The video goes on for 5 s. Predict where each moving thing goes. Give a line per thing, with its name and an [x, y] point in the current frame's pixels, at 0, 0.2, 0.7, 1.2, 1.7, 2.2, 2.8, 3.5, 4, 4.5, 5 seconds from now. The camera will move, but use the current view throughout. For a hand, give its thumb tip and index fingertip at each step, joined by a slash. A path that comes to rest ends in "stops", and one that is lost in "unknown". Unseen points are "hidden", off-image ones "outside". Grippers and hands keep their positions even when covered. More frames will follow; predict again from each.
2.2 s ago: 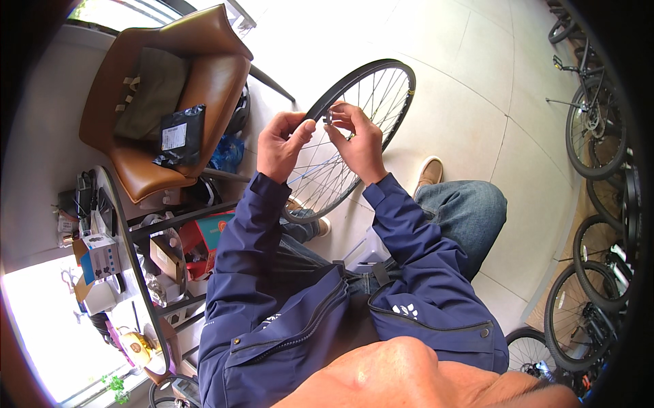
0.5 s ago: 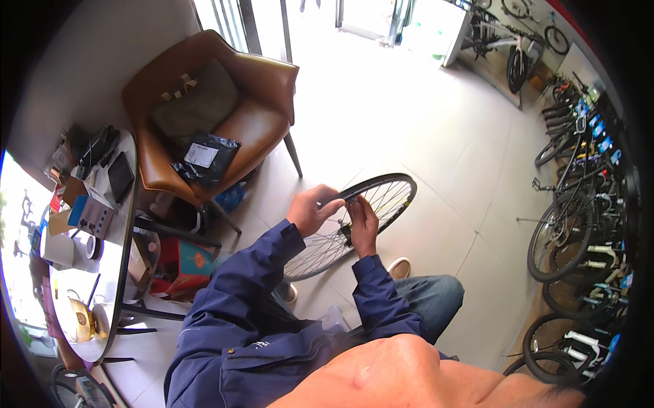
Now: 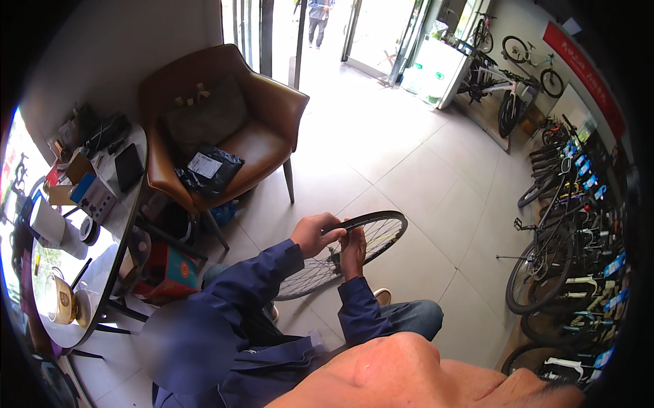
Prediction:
right hand: [361, 227]/[345, 222] [352, 226]/[344, 221] [339, 232]/[353, 223] [342, 229]/[348, 217] [346, 229]/[340, 224] [348, 230]/[341, 221] [352, 231]/[343, 221] [354, 232]/[354, 227] [340, 232]/[351, 225] [346, 232]/[348, 223] [350, 228]/[341, 221]

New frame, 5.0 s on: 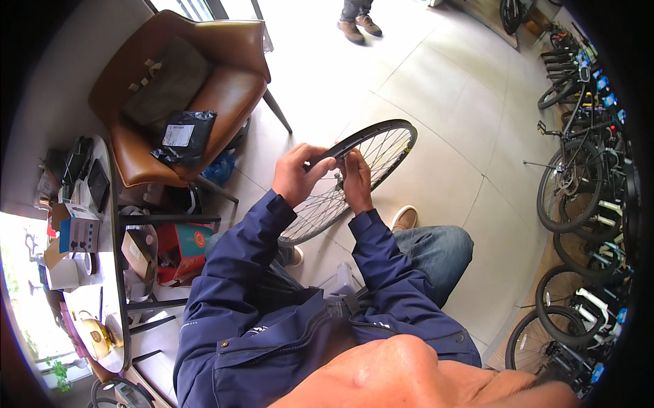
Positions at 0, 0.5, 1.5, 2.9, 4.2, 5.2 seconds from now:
right hand: [349, 153]/[338, 146] [331, 157]/[352, 145] [352, 151]/[348, 145] [334, 156]/[343, 145] [341, 157]/[349, 144] [331, 158]/[343, 143]

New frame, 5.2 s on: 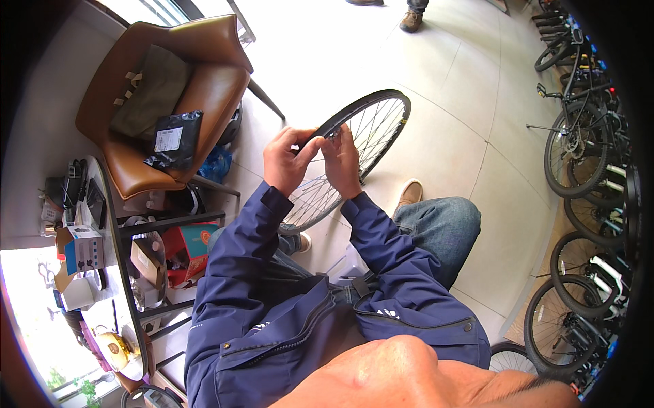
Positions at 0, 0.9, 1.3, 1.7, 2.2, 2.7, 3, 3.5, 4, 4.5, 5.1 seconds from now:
right hand: [321, 139]/[332, 123] [342, 132]/[335, 124] [318, 140]/[325, 126] [325, 139]/[333, 124] [330, 135]/[328, 123] [321, 139]/[330, 120] [338, 134]/[330, 122] [325, 138]/[323, 127] [314, 143]/[326, 122] [339, 131]/[329, 122] [328, 137]/[331, 126]

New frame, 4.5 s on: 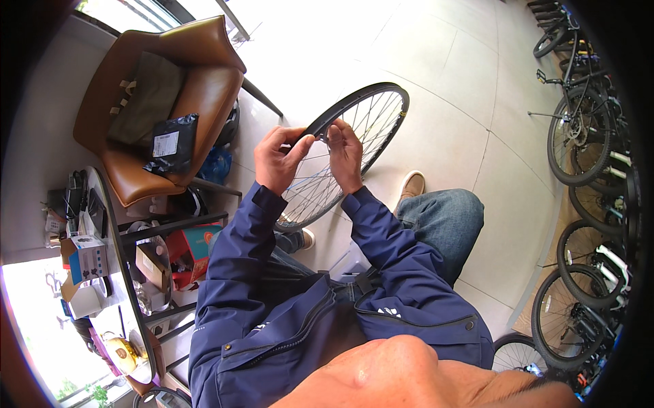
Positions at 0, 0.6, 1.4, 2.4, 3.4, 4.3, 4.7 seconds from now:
small metal spoke wrench: [326, 137] [333, 132] [327, 147] stops
right hand: [335, 127]/[324, 118] [324, 133]/[326, 122] [322, 133]/[321, 131] [325, 129]/[319, 129] stops

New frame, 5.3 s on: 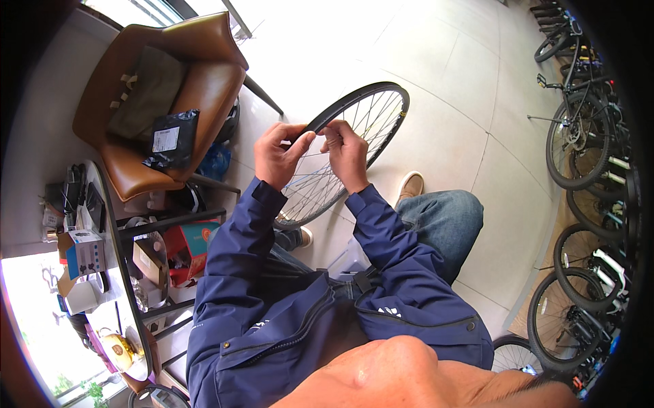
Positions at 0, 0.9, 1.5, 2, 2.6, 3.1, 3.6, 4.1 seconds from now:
black spoked bicycle wheel: [337, 155] [339, 154] [339, 155] [340, 155] [334, 153] [262, 136] [239, 131] [240, 137]
small metal spoke wrench: [328, 145] [327, 146] [326, 147] [327, 146] [336, 149] [343, 151] [343, 160] [357, 148]
left hand: [310, 136]/[305, 128] [309, 137]/[305, 130] [312, 138]/[306, 130] [311, 139]/[306, 130] [307, 135]/[302, 127] [225, 108]/[222, 106] [207, 105]/[198, 100] [201, 102]/[196, 101]
right hand: [325, 128]/[325, 126] [326, 125]/[322, 126] [327, 124]/[324, 125] [328, 124]/[323, 126] [314, 134]/[315, 120] [336, 134]/[334, 129] [332, 148]/[332, 142] [349, 132]/[347, 127]

